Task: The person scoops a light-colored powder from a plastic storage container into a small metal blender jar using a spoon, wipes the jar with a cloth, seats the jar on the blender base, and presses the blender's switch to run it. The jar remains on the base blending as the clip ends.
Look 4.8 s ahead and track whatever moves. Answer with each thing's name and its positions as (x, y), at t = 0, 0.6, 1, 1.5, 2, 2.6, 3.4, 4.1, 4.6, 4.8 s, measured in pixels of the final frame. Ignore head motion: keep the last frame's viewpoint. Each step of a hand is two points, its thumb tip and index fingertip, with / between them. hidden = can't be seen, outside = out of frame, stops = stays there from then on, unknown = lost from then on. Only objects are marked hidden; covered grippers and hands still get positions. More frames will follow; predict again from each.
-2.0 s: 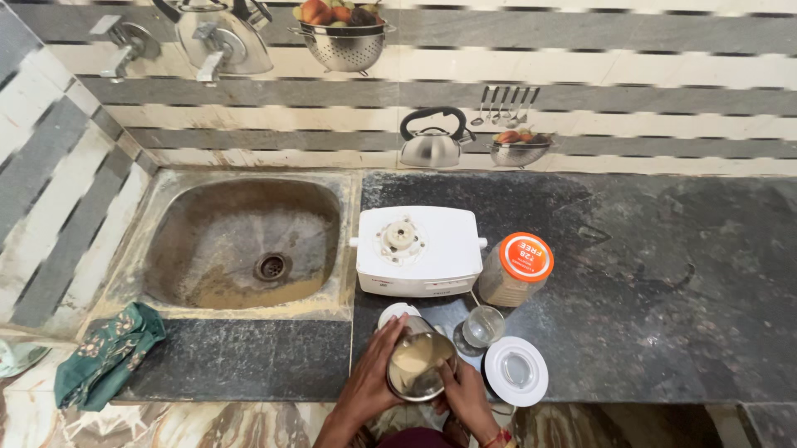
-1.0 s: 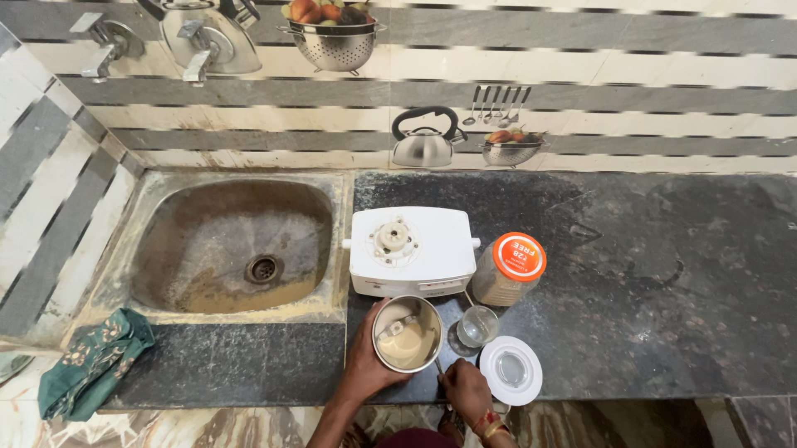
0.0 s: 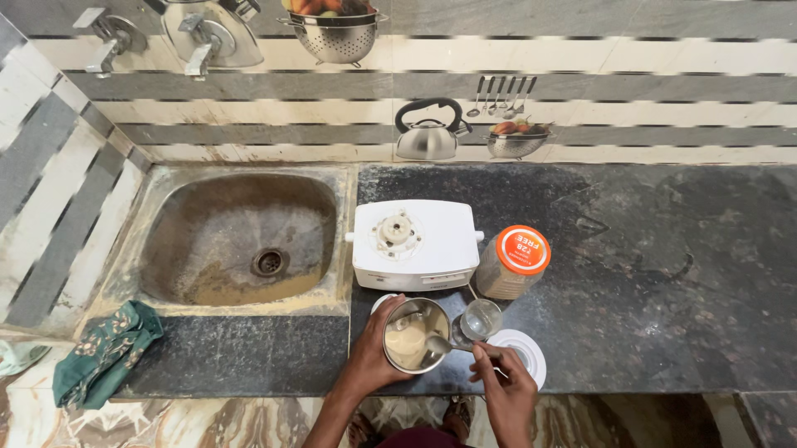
steel blender jar with white base: (413, 333) (419, 338) (427, 348) (439, 346) (431, 332) (426, 324) (421, 326) (420, 331) (427, 343) (430, 335)
steel spoon: (458, 347) (449, 338) (449, 340) (462, 352) (461, 348) (464, 341) (496, 326) (499, 340) (479, 346) (471, 346)
left hand: (421, 376)/(399, 299) (421, 381)/(413, 303) (434, 398)/(436, 318) (443, 396)/(449, 318) (430, 378)/(424, 298) (428, 364)/(409, 289) (424, 365)/(405, 291) (422, 374)/(406, 297) (434, 391)/(424, 311) (431, 381)/(422, 300)
right hand: (479, 351)/(475, 345) (459, 348)/(455, 334) (460, 342)/(456, 330) (480, 358)/(477, 353) (494, 359)/(485, 355) (498, 351)/(486, 348) (514, 345)/(512, 335) (528, 359)/(518, 351) (518, 361)/(510, 352) (495, 358)/(492, 347)

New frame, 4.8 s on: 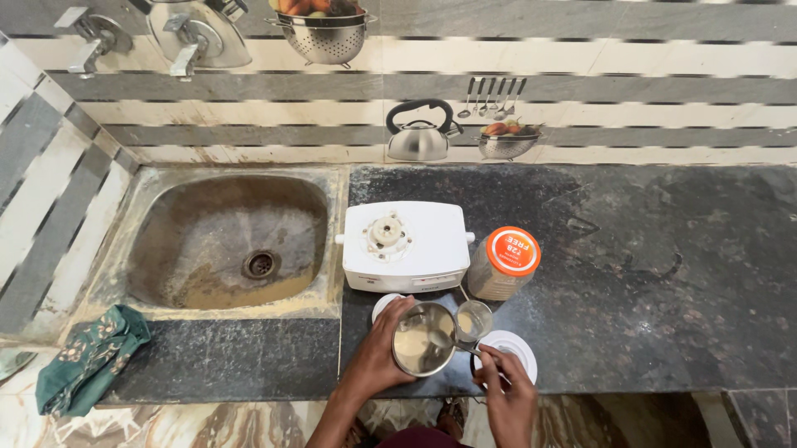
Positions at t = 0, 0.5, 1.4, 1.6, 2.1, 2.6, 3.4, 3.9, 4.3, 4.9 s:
steel blender jar with white base: (420, 336) (420, 346) (424, 334) (419, 329) (419, 327) (418, 326) (417, 327) (414, 331) (406, 348) (408, 341)
steel spoon: (461, 346) (440, 340) (456, 355) (455, 351) (459, 342) (499, 330) (497, 340) (480, 344) (452, 357) (413, 352)
left hand: (421, 382)/(411, 301) (429, 397)/(427, 316) (422, 379)/(414, 298) (417, 371)/(407, 292) (416, 369)/(408, 291) (415, 366)/(404, 291) (418, 367)/(402, 289) (410, 371)/(401, 294) (414, 395)/(408, 320) (398, 386)/(409, 305)
right hand: (484, 358)/(481, 347) (448, 343)/(446, 331) (488, 366)/(479, 362) (487, 361)/(478, 355) (494, 357)/(484, 352) (528, 345)/(525, 341) (524, 359)/(518, 350) (513, 369)/(505, 358) (469, 368)/(465, 357) (430, 375)/(426, 358)

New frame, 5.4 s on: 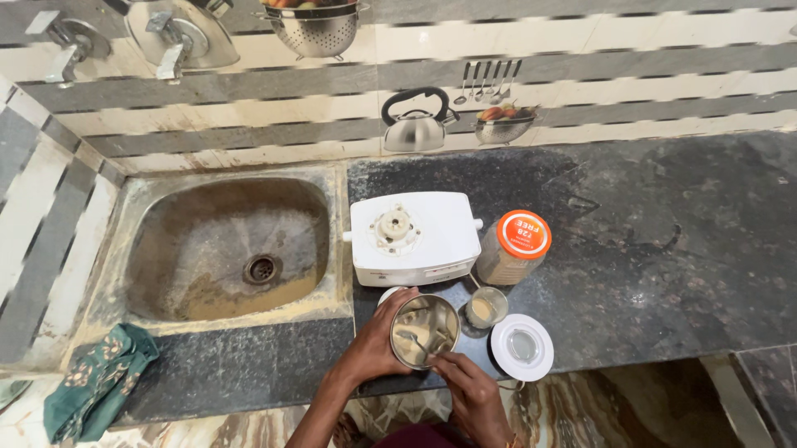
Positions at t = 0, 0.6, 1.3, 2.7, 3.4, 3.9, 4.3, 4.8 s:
steel blender jar with white base: (421, 329) (420, 329) (420, 348) (434, 336) (424, 329) stops
steel spoon: (422, 348) (440, 342) (455, 360) (457, 354) (461, 342) (460, 343) (470, 336) (508, 318)
left hand: (417, 375)/(415, 291) (416, 374)/(414, 291) (424, 393)/(423, 322) (432, 385)/(442, 306) (430, 371)/(407, 293) (432, 368)/(410, 292) (427, 362)/(405, 288) (427, 364)/(403, 289)
right hand: (443, 374)/(431, 357) (453, 366)/(447, 346) (465, 376)/(463, 359) (487, 365)/(480, 362) (495, 355)/(486, 352) (494, 354)/(485, 352) (508, 354)/(497, 348) (534, 334)/(531, 329)

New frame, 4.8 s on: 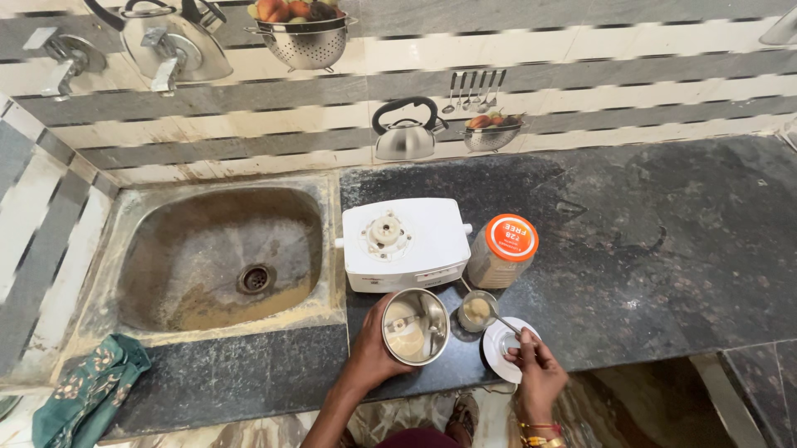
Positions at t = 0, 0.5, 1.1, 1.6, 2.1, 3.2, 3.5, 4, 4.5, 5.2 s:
steel blender jar with white base: (415, 326) (414, 328) (417, 342) (420, 343) (419, 339) (426, 336) (416, 324) stops
steel spoon: (501, 320) (498, 323) (488, 336) (438, 339) (435, 331) (453, 355) (455, 346) (456, 340) (498, 325) (496, 322)
left hand: (420, 368)/(395, 293) (421, 368)/(394, 294) (431, 389)/(410, 312) (431, 382)/(415, 311) (430, 380)/(413, 306) (433, 381)/(422, 302) (418, 363)/(399, 289) (417, 368)/(402, 289) stops
right hand: (526, 335)/(523, 331) (520, 349)/(518, 339) (529, 354)/(512, 345) (460, 367)/(448, 346) (454, 353)/(441, 335) (486, 360)/(475, 360) (490, 353)/(477, 353) (492, 350)/(479, 347) (533, 342)/(520, 337) (518, 345)/(517, 336)

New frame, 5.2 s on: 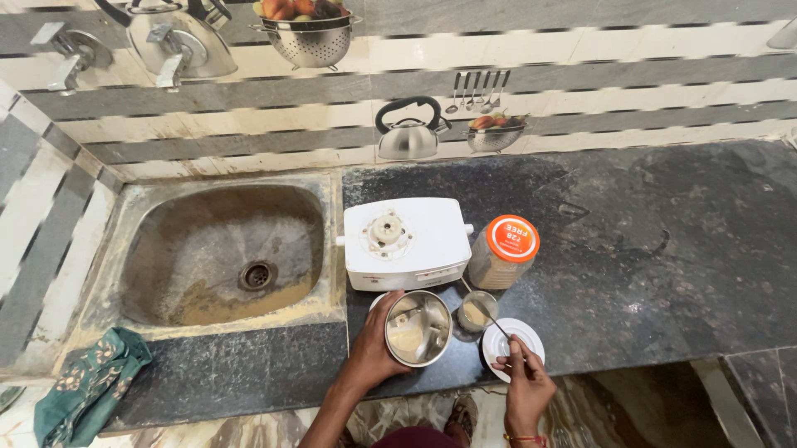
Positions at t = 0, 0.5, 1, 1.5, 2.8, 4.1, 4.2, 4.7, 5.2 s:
steel blender jar with white base: (416, 327) (414, 330) (413, 331) (413, 330) (434, 348) (413, 323) stops
steel spoon: (493, 322) (475, 328) (427, 324) (430, 331) (452, 367) (449, 337) (449, 336) (453, 331) (502, 320)
left hand: (415, 370)/(399, 293) (419, 370)/(398, 292) (417, 372)/(399, 296) (415, 370)/(397, 295) (409, 369)/(452, 327) (410, 365)/(399, 288) stops
right hand: (515, 346)/(514, 337) (510, 354)/(497, 342) (442, 347)/(431, 328) (448, 357)/(442, 340) (465, 366)/(456, 367) (479, 342)/(470, 342) (479, 342)/(470, 341) (487, 340)/(474, 339) (531, 332)/(524, 330)

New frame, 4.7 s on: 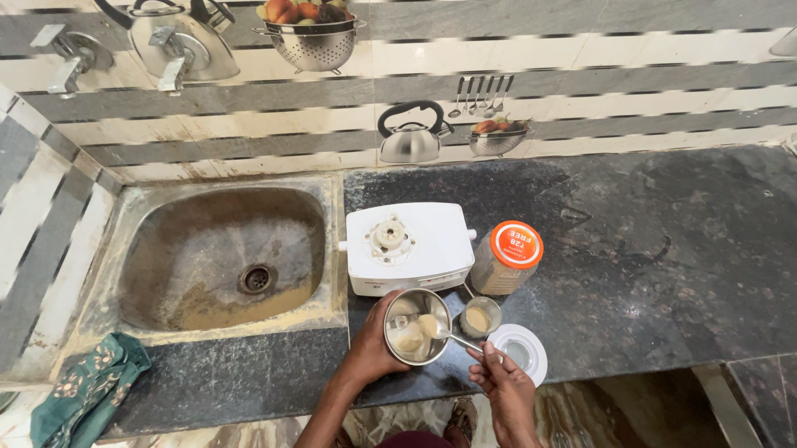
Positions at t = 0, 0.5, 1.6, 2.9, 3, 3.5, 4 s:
steel blender jar with white base: (416, 326) (418, 329) (423, 345) (426, 355) (429, 357) (446, 356) (438, 351)
steel spoon: (457, 339) (506, 328) (499, 335) (441, 354) (444, 354) (469, 368) (461, 369)
left hand: (414, 368)/(400, 290) (415, 372)/(400, 294) (436, 385)/(409, 310) (435, 399)/(435, 325) (439, 399)/(440, 326) (430, 382)/(466, 338) (448, 398)/(451, 323)
right hand: (491, 348)/(478, 346) (535, 340)/(528, 337) (530, 362)/(517, 352) (452, 343)/(453, 336) (459, 346)/(459, 338) (481, 364)/(477, 361) (479, 370)/(470, 367)

